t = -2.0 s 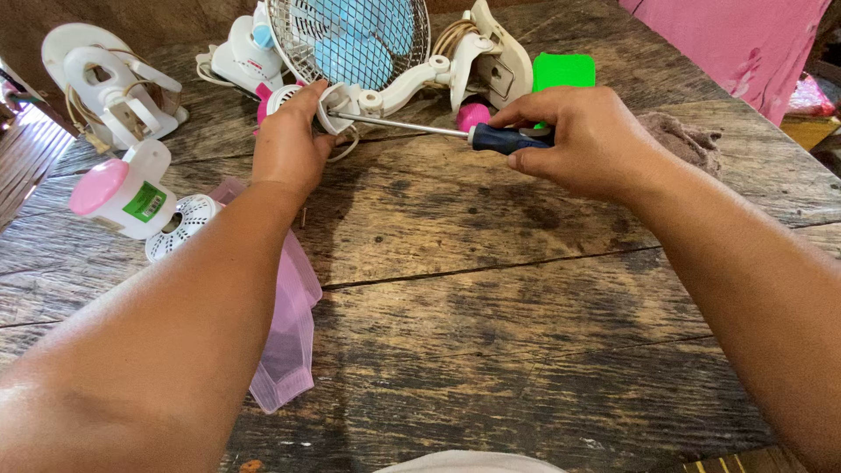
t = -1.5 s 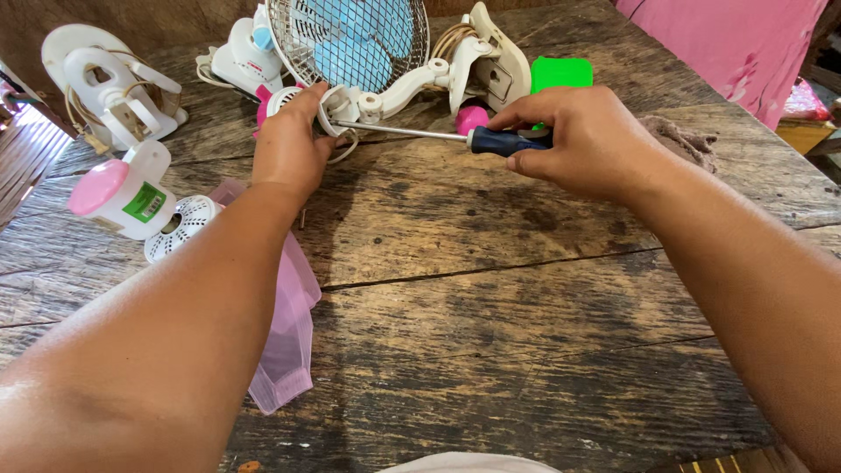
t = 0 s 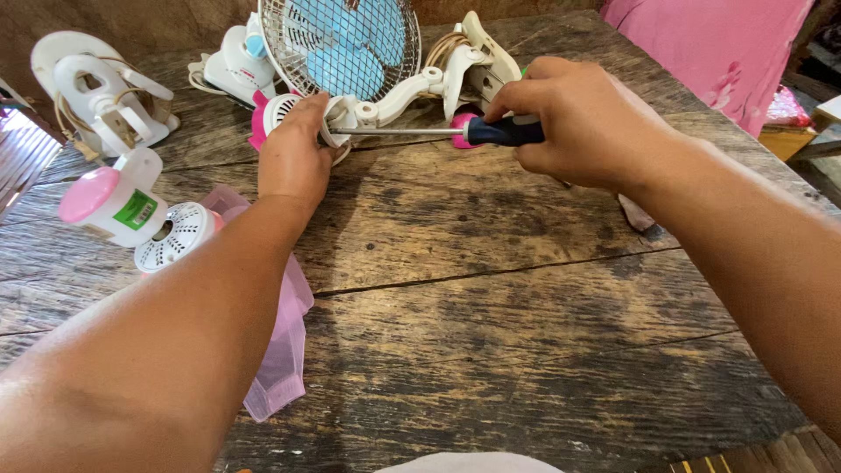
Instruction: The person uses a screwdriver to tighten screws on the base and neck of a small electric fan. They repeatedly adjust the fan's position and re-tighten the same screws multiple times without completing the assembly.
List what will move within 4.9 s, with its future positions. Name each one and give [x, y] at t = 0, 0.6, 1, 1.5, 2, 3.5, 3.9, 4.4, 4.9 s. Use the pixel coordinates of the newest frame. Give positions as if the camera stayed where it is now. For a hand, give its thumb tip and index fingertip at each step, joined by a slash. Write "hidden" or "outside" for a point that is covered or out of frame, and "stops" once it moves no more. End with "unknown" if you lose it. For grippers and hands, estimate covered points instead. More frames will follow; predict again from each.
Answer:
screwdriver with dark blue handle: [457, 131] [479, 138] [474, 144] [476, 123] [474, 114] [477, 125] [475, 127] stops
left hand: [326, 151]/[324, 92] [350, 160]/[351, 107] [349, 159]/[341, 103] [347, 162]/[348, 108] [345, 163]/[347, 106] [348, 162]/[349, 107] stops
right hand: [521, 148]/[494, 110] [525, 154]/[521, 121] [520, 155]/[518, 131] [529, 140]/[519, 105] [523, 135]/[505, 93] [507, 130]/[510, 111] [504, 143]/[515, 109] [492, 139]/[511, 122] [495, 133]/[518, 136]

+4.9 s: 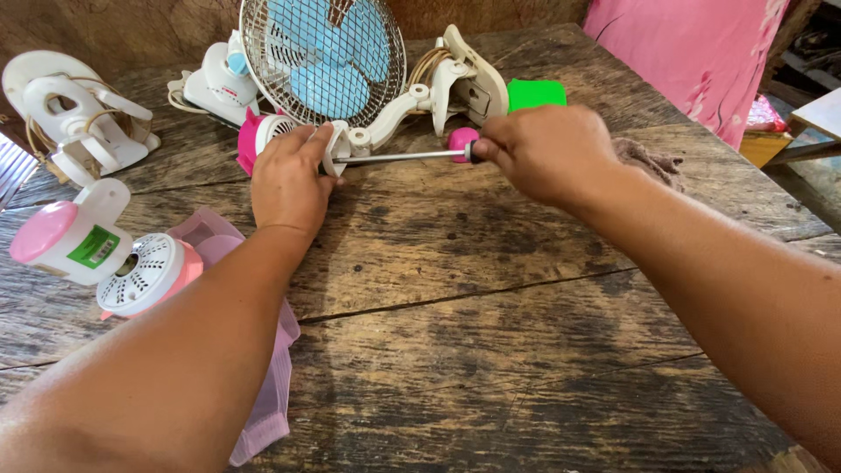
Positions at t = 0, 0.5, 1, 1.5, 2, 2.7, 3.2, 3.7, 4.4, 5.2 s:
screwdriver with dark blue handle: [460, 154] [458, 145] [457, 158] [447, 153] [434, 163] [450, 157] stops
small white and magenta fan body: [289, 139] [289, 137] [287, 136] [270, 129] [269, 131] [283, 140] stops
left hand: [335, 182]/[329, 128] [333, 181]/[328, 127] [331, 178]/[326, 125] [298, 161]/[274, 113] [300, 160]/[276, 113] [322, 174]/[312, 127] stops
right hand: [478, 154]/[502, 157] [477, 163]/[490, 140] [474, 171]/[484, 154] [475, 180]/[478, 157] [468, 189]/[465, 161] [487, 176]/[479, 148] [485, 178]/[479, 151] [485, 176]/[479, 150] [488, 178]/[482, 152] [489, 177]/[485, 156]

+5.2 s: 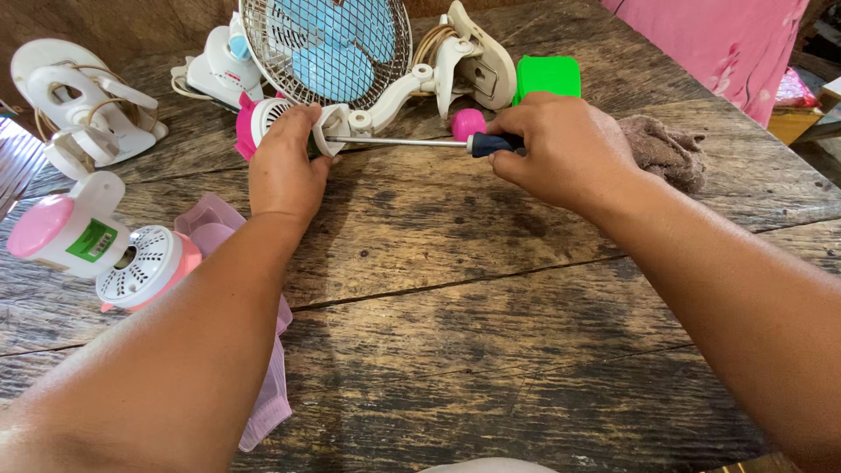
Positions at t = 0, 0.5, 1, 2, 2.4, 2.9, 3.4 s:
screwdriver with dark blue handle: [460, 145] [458, 144] [459, 139] [470, 159] [472, 165] [472, 164] [471, 172]
small white and magenta fan body: [289, 125] [290, 125] [291, 126] [304, 134] stops
left hand: [330, 159]/[317, 113] [331, 158]/[317, 113] [332, 160]/[319, 114] [342, 183]/[347, 122] [346, 187]/[352, 126] stops
right hand: [497, 159]/[494, 138] [498, 160]/[492, 136] [495, 152]/[492, 124] [500, 178]/[499, 144] [500, 171]/[495, 152] [495, 183]/[495, 158] [487, 177]/[492, 176]

